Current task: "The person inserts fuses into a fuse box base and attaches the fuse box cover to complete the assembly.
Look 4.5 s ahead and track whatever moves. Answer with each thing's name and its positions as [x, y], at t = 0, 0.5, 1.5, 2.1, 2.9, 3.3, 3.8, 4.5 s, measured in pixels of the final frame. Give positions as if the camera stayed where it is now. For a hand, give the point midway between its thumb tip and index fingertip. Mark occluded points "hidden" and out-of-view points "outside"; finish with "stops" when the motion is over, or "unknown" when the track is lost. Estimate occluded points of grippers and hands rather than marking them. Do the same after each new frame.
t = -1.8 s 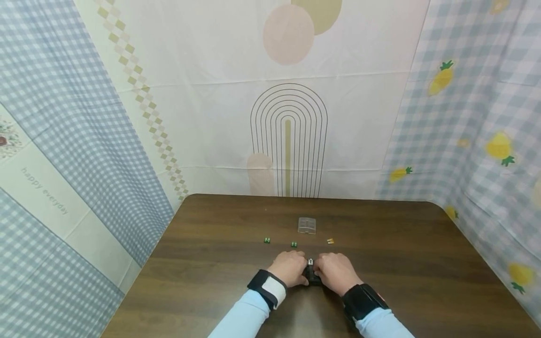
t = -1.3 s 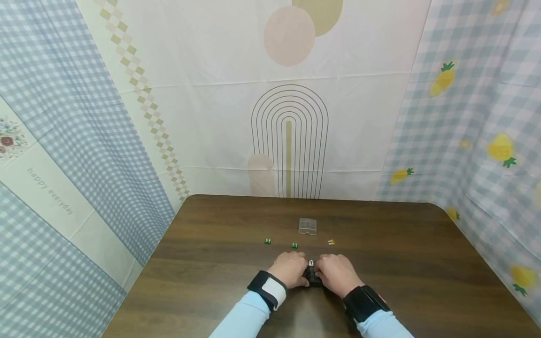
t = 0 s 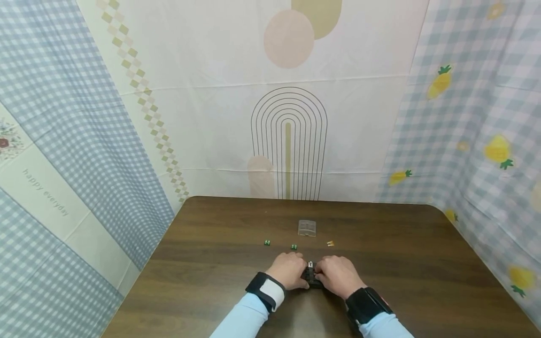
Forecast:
right hand: [318, 277] [318, 276] [320, 267] [324, 264] [330, 258] [332, 256] [332, 253] [332, 247]

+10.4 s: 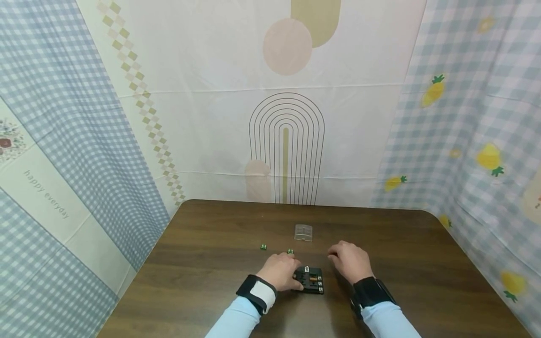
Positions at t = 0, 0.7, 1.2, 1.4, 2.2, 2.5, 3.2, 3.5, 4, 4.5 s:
orange blade fuse: [329, 253] [327, 256] [323, 261] [321, 262] [317, 273] [315, 277] hidden hidden hidden hidden
right hand: [330, 256] [328, 259] [325, 263] [323, 264] [319, 274] [318, 278] [315, 284] stops

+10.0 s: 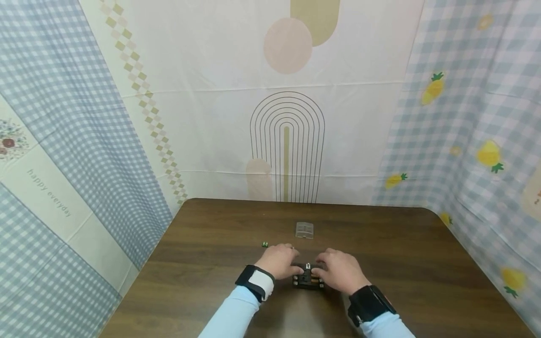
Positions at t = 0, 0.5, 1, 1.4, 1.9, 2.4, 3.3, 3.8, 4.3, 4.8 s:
left hand: [302, 263] [287, 248] [274, 246] [271, 244] [270, 242] [270, 246] stops
right hand: [317, 268] [320, 264] [321, 266] [324, 263] [325, 263] [327, 263] stops

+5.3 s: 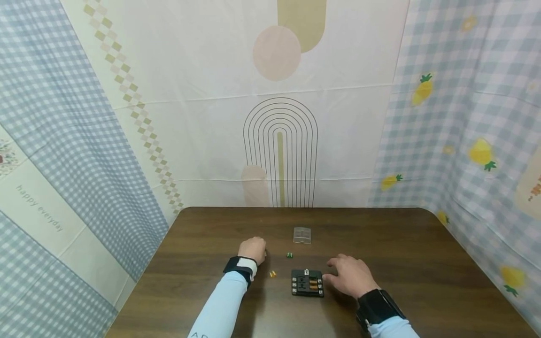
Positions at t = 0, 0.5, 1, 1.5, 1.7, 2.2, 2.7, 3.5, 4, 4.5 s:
green blade fuse: hidden hidden hidden hidden [267, 250] [274, 245] [281, 242] [288, 245] [290, 248] [292, 250]
left hand: [265, 252] [265, 253] [266, 252] [266, 253] [268, 252] [276, 247] [282, 244] [289, 247] [292, 250] [293, 251]
right hand: [328, 272] [328, 273] [328, 272] [328, 272] [329, 272] [327, 271] [325, 272] [323, 275] [320, 279] [319, 281]

